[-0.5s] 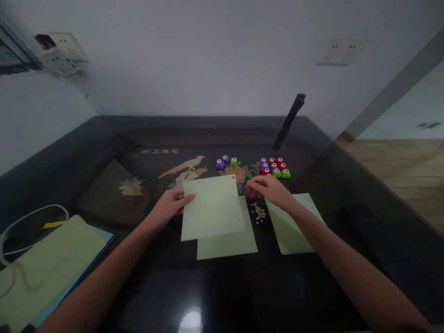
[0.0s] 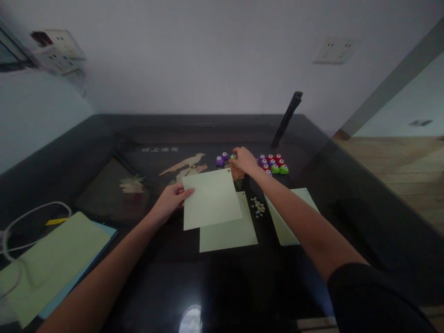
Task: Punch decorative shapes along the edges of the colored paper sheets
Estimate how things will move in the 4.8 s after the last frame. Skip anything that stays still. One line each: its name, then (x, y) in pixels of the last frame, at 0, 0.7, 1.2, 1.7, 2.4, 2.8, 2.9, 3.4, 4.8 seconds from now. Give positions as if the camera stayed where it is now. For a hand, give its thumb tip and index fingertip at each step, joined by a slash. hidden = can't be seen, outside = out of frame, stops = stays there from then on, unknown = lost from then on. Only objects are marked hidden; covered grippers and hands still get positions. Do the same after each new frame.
pale green paper sheet: (211, 198) (213, 201) (213, 201) (219, 204) (228, 230) (229, 234) (229, 234) (229, 234) (232, 237)
green craft punch: (233, 157) (233, 158) (237, 159) (264, 189) (265, 194) (264, 193) (265, 193) (265, 194) (262, 198)
left hand: (197, 191)/(196, 192) (198, 192)/(199, 194) (198, 191)/(198, 195) (204, 193)/(203, 194) (210, 214)/(202, 223) (210, 216)/(198, 227) (210, 216)/(197, 227) (211, 215)/(199, 227) (213, 219)/(201, 230)
right hand: (231, 160)/(232, 153) (233, 162)/(230, 156) (235, 163)/(233, 156) (265, 191)/(259, 182) (267, 203)/(261, 194) (265, 205)/(260, 197) (265, 205)/(260, 197) (266, 206)/(261, 197) (261, 210)/(259, 200)

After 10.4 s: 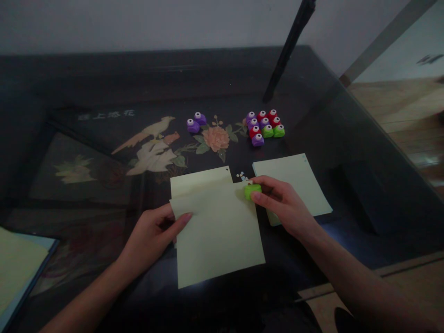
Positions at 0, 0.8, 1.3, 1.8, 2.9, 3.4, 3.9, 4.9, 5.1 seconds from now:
pale green paper sheet: (218, 232) (218, 230) (220, 219) (217, 222) (217, 229) (219, 234) stops
green craft punch: (253, 191) (253, 191) (257, 186) (254, 185) (295, 148) (269, 137) stops
left hand: (189, 216)/(180, 231) (190, 215)/(179, 231) (193, 212)/(188, 223) (193, 211)/(185, 224) (194, 214)/(191, 221) (197, 217)/(197, 223) (199, 218)/(199, 224) (199, 217)/(201, 221) (198, 217)/(198, 222)
right hand: (248, 195)/(246, 186) (249, 195)/(248, 185) (252, 189)/(251, 182) (250, 187)/(248, 181) (298, 148)/(293, 140) (270, 140)/(270, 138) (258, 143)/(253, 141) (250, 176)/(242, 174) (251, 172)/(251, 174)

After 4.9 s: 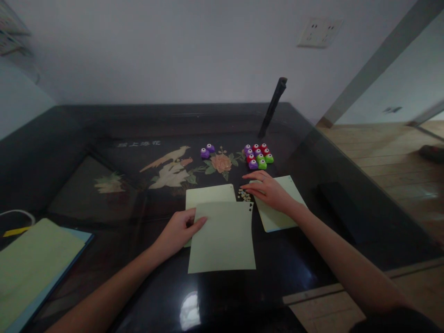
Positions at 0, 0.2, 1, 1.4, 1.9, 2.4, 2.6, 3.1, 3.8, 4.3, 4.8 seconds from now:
pale green paper sheet: (223, 236) (222, 235) (234, 212) (289, 184) (285, 200) (285, 202) (285, 202) (279, 198) stops
pale green paper sheet: (210, 195) (210, 195) (210, 195) (210, 195) (210, 195) (210, 195) (210, 195) (210, 195) (210, 195) (213, 215) (212, 208)
left hand: (208, 219)/(208, 225) (207, 218)/(206, 225) (208, 205)/(204, 217) (260, 173)/(260, 168) (260, 192)/(260, 176) (258, 195)/(259, 185) (263, 193)/(264, 186) (203, 187)/(201, 185) (196, 209)/(190, 193) (196, 209)/(193, 193) (195, 192)/(194, 189)
right hand: (247, 190)/(241, 189) (248, 186)/(248, 189) (255, 193)/(257, 193) (304, 175)/(307, 171) (294, 187)/(295, 185) (294, 189)/(293, 183) (295, 188)/(295, 182) (250, 188)/(249, 186) (230, 196)/(233, 187) (231, 191)/(232, 189) (232, 184)/(234, 182)

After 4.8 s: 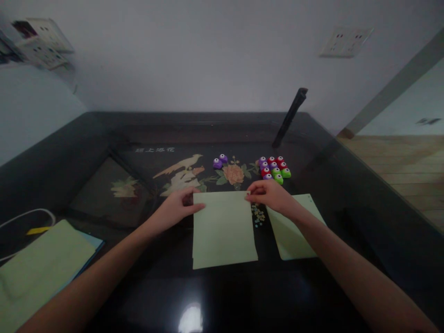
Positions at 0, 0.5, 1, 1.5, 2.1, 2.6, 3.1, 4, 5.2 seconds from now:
pale green paper sheet: (223, 227) (212, 198) (202, 186) (199, 184) (195, 180) (213, 211) (228, 247) (229, 247) (231, 250)
purple craft punch: (218, 164) (218, 164) hidden hidden (240, 171) (277, 213) (270, 221) (269, 222) (264, 225)
left hand: (206, 206)/(205, 202) (196, 190)/(196, 192) (187, 183)/(190, 181) (185, 182)/(188, 180) (182, 180)/(184, 180) (195, 202)/(196, 203) (204, 233)/(194, 246) (206, 235)/(197, 248) (209, 238)/(207, 247)
right hand: (245, 199)/(248, 198) (249, 182)/(248, 188) (221, 162)/(221, 161) (217, 164)/(217, 164) (236, 177)/(237, 170) (267, 222)/(267, 208) (269, 223)/(259, 216) (265, 222)/(261, 221) (259, 227)/(258, 225)

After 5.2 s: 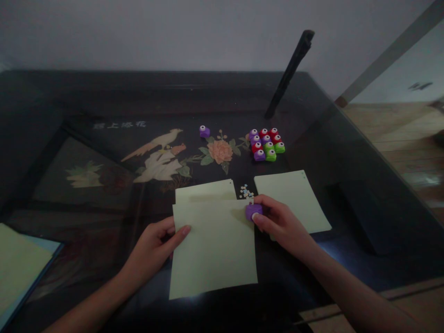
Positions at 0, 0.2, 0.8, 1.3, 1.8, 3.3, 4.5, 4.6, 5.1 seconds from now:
pale green paper sheet: (214, 247) (214, 247) (214, 247) (214, 248) (216, 249) (223, 232) (225, 239) (224, 236) (221, 231)
purple craft punch: (254, 212) (254, 212) (254, 211) (253, 210) (254, 209) (259, 200) (254, 201) (254, 198) (259, 198)
left hand: (191, 229)/(190, 239) (191, 230)/(190, 239) (191, 229)/(191, 239) (191, 228)/(191, 238) (192, 229)/(190, 241) (193, 226)/(192, 233) (261, 208)/(246, 203) (260, 210)/(251, 192) (210, 201)/(208, 202)
right hand: (248, 216)/(248, 211) (248, 216)/(248, 212) (247, 215)/(248, 211) (246, 214)/(249, 210) (245, 212)/(250, 210) (250, 201)/(254, 203) (244, 206)/(248, 202) (246, 202)/(250, 201) (254, 195)/(253, 200)

